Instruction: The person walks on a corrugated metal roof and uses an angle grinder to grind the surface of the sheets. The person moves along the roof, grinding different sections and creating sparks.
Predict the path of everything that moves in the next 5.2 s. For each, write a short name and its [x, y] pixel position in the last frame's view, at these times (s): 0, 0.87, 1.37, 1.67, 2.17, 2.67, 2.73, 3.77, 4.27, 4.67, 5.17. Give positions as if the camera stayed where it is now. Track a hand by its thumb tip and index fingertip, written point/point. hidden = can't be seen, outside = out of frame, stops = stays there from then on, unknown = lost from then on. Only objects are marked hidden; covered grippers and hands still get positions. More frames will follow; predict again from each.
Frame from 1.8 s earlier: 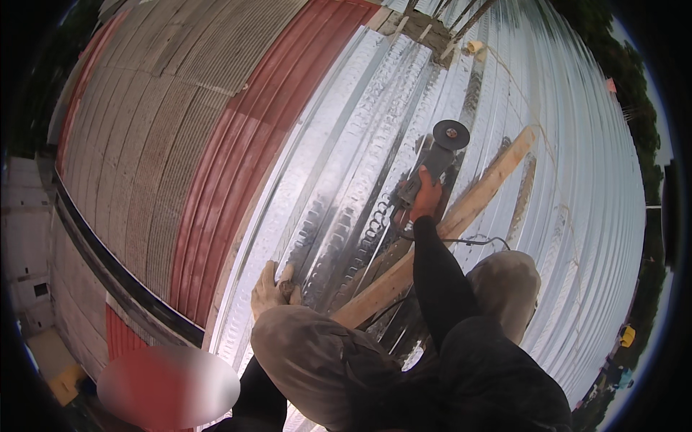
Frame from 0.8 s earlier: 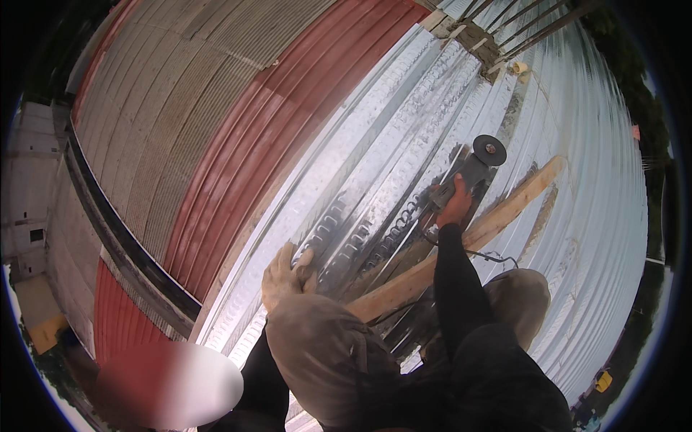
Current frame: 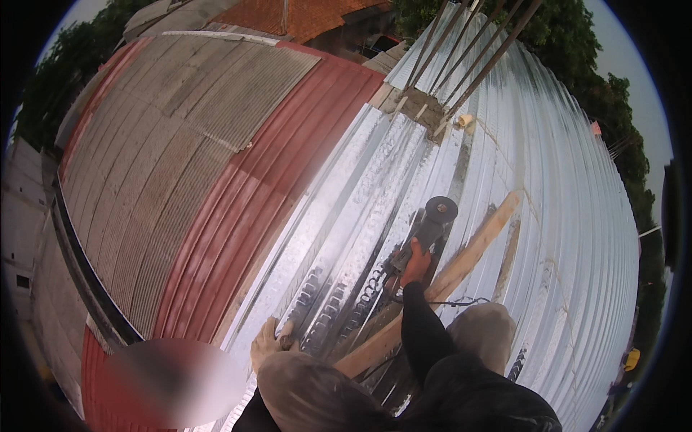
angle grinder: [429, 231] [427, 232] [431, 234] [429, 235] [430, 232] [433, 234] [435, 233] [469, 234] [520, 333] [509, 354] [575, 376]
wooden plank: [446, 283] [446, 283] [446, 283] [446, 283] [446, 283] [446, 283] [446, 283] [446, 283] [487, 259] [533, 247] hidden
black power cord with plug: [285, 341] [284, 339] [287, 341] [286, 340] [285, 340] [287, 341] [288, 341] [280, 343] [368, 354] [390, 355] outside
left hand: [296, 343]/[292, 324] [292, 341]/[290, 326] [294, 341]/[292, 325] [294, 341]/[291, 325] [292, 342]/[290, 324] [296, 343]/[293, 324] [296, 343]/[293, 324] [292, 341]/[286, 322] [375, 362]/[374, 329] [406, 365]/[391, 344] outside
right hand: [419, 241]/[419, 242] [413, 241]/[413, 240] [419, 240]/[419, 241] [419, 241]/[419, 242] [418, 240]/[418, 240] [420, 240]/[420, 241] [421, 240]/[420, 241] [468, 240]/[456, 247] [525, 341]/[505, 346] [505, 366]/[492, 370] [571, 389]/[561, 398]

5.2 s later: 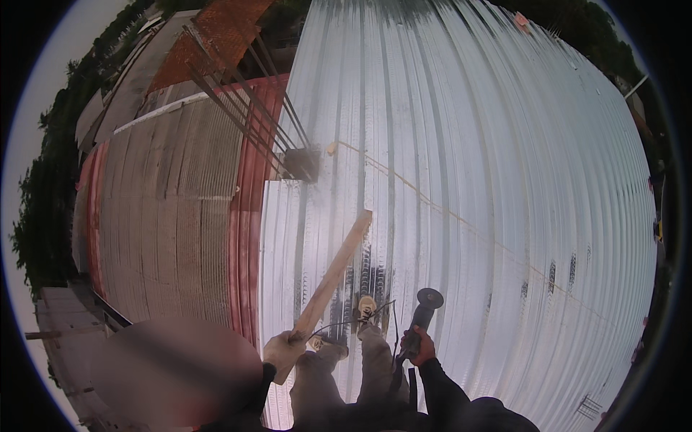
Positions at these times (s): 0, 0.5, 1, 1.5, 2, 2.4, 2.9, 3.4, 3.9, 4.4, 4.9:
angle grinder: [422, 316] [459, 341] [463, 316] [491, 286] [520, 198] [505, 113] [429, 17] [359, 13] [340, 40] [347, 54] [379, 85]
wooden plank: [328, 289] [359, 282] [366, 174] [383, 100] [386, 48] [356, 31] [334, 32] [349, 33] [357, 36] [369, 29] [405, 62]
black power cord with plug: [294, 338] [298, 336] [307, 246] [323, 165] [359, 112] [357, 79] [362, 71] [397, 56] [410, 44] [413, 17] [427, 41]
left hand: [305, 343]/[295, 337] [310, 351]/[303, 332] [323, 254]/[314, 246] [341, 171]/[326, 181] [374, 109]/[364, 122] [370, 66]/[367, 90] [366, 59]/[366, 77] [394, 46]/[397, 60] [401, 36]/[407, 49] [405, 14]/[409, 19] [420, 40]/[423, 44]
right hand: [417, 326]/[411, 331] [454, 346]/[449, 350] [459, 320]/[451, 326] [488, 285]/[481, 290] [517, 195]/[516, 201] [508, 114]/[510, 121] [436, 18]/[438, 22] [372, 7]/[368, 8] [346, 22]/[336, 28] [347, 37]/[339, 45] [376, 69]/[371, 76]

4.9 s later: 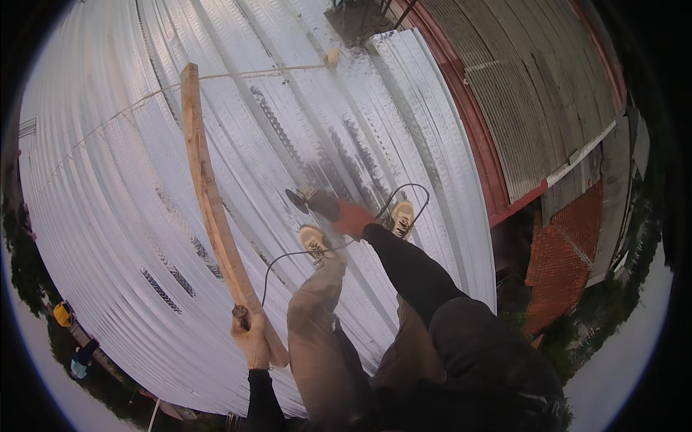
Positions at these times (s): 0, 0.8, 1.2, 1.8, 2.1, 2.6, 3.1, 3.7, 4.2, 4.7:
angle grinder: [322, 204] [299, 161] [299, 148] [297, 148] [297, 150] [296, 150] [302, 151] stops
wooden plank: [213, 216] [226, 221] [226, 233] [238, 214] [238, 214] [238, 214] [238, 214] [238, 214] [234, 216] [208, 223]
black power cord with plug: [241, 315] [258, 267] [253, 270] hidden hidden hidden hidden [209, 330] [242, 337] [268, 340]
left hand: [257, 314]/[250, 308] [267, 260]/[261, 259] [261, 263]/[253, 264] [251, 310]/[262, 308] [249, 304]/[255, 304] [250, 308]/[251, 309] [262, 320]/[258, 322] [201, 324]/[206, 317] [231, 338]/[232, 326] [270, 339]/[271, 329]
right hand: [334, 226]/[341, 210] [306, 176]/[309, 169] [309, 160]/[309, 155] [301, 160]/[304, 162] [305, 168]/[311, 161] [299, 171]/[297, 165] [325, 231]/[320, 228] [305, 211]/[302, 212] [286, 241]/[281, 239] [262, 277]/[256, 281]

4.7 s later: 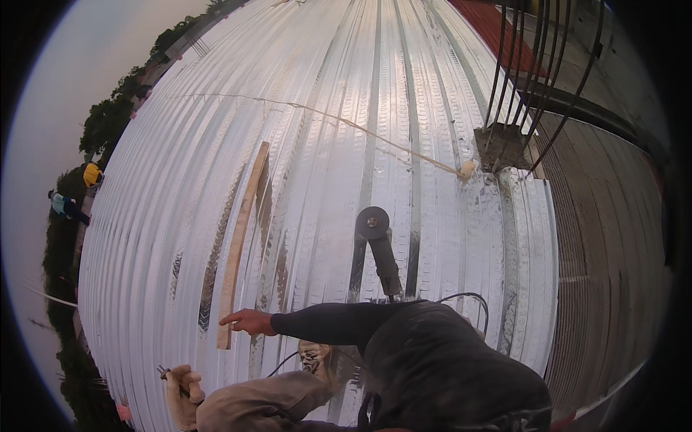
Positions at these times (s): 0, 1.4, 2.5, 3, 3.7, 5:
black power cord with plug: [168, 374] [250, 228] [316, 221] [312, 206] [312, 230] [303, 268]
cream extension socket with cable: [466, 171] [466, 162] [288, 207] [294, 213] [265, 203] [294, 268]
left hand: [169, 375]/[183, 371] [256, 232]/[248, 208] [305, 211]/[310, 208] [313, 222]/[317, 214] [274, 220]/[267, 205] [300, 283]/[295, 278]
right hand: [233, 331]/[224, 329] [448, 161]/[451, 166] [312, 224]/[307, 206] [310, 236]/[308, 236] [322, 251]/[312, 244] [311, 278]/[327, 275]

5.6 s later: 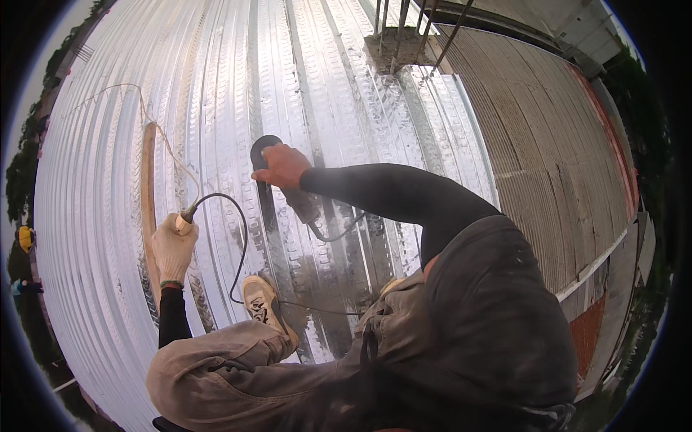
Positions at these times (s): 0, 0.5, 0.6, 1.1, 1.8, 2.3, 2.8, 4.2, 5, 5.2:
angle grinder: [290, 189] [286, 169] [286, 168] outside [532, 217] [409, 169] [336, 107] [302, 103] stops
black power cord with plug: [189, 213] [164, 223] [164, 223] [164, 223] [182, 190] hidden hidden hidden hidden hidden
cream extension socket with cable: [183, 224] [156, 229] stops
silver corrugated metal sheet: [460, 173] [460, 173] [460, 173] [460, 173] [460, 173] [460, 173] [460, 173] [460, 173] [497, 144] [495, 143]
left hand: [192, 226]/[184, 229] [266, 287]/[256, 264] [273, 288]/[264, 263] [297, 313]/[302, 295] [211, 181]/[209, 175] [399, 170]/[398, 169] [350, 108]/[340, 109] [398, 104]/[378, 95] [446, 110]/[419, 95] [447, 109]/[419, 94]
right hand: [250, 181]/[269, 168] [280, 190]/[293, 176] [274, 178]/[280, 180] [271, 1]/[270, 5] [524, 217]/[516, 210] [386, 179]/[400, 174] [494, 237]/[502, 236] [477, 246]/[485, 245] [481, 188]/[488, 192] [481, 189]/[486, 194]

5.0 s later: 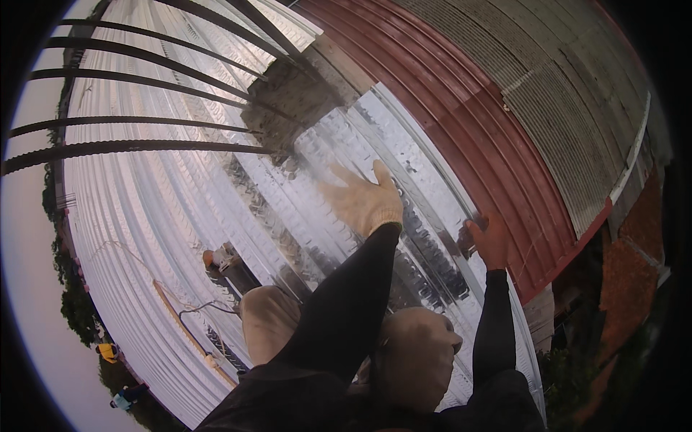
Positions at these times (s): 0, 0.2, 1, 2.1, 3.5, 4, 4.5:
silver corrugated metal sheet: [443, 248] [442, 253] [442, 248] [434, 260] [433, 253] [415, 264] [409, 273]
left hand: [375, 165]/[329, 168] [376, 164]/[329, 169] [368, 167]/[326, 169] [350, 172]/[320, 166] unknown
right hand: [468, 223]/[481, 218] [468, 224]/[478, 222] [457, 207]/[469, 209] [466, 247]/[473, 245] [463, 218]/[477, 211] [458, 268]/[466, 259] [457, 269]/[466, 257]

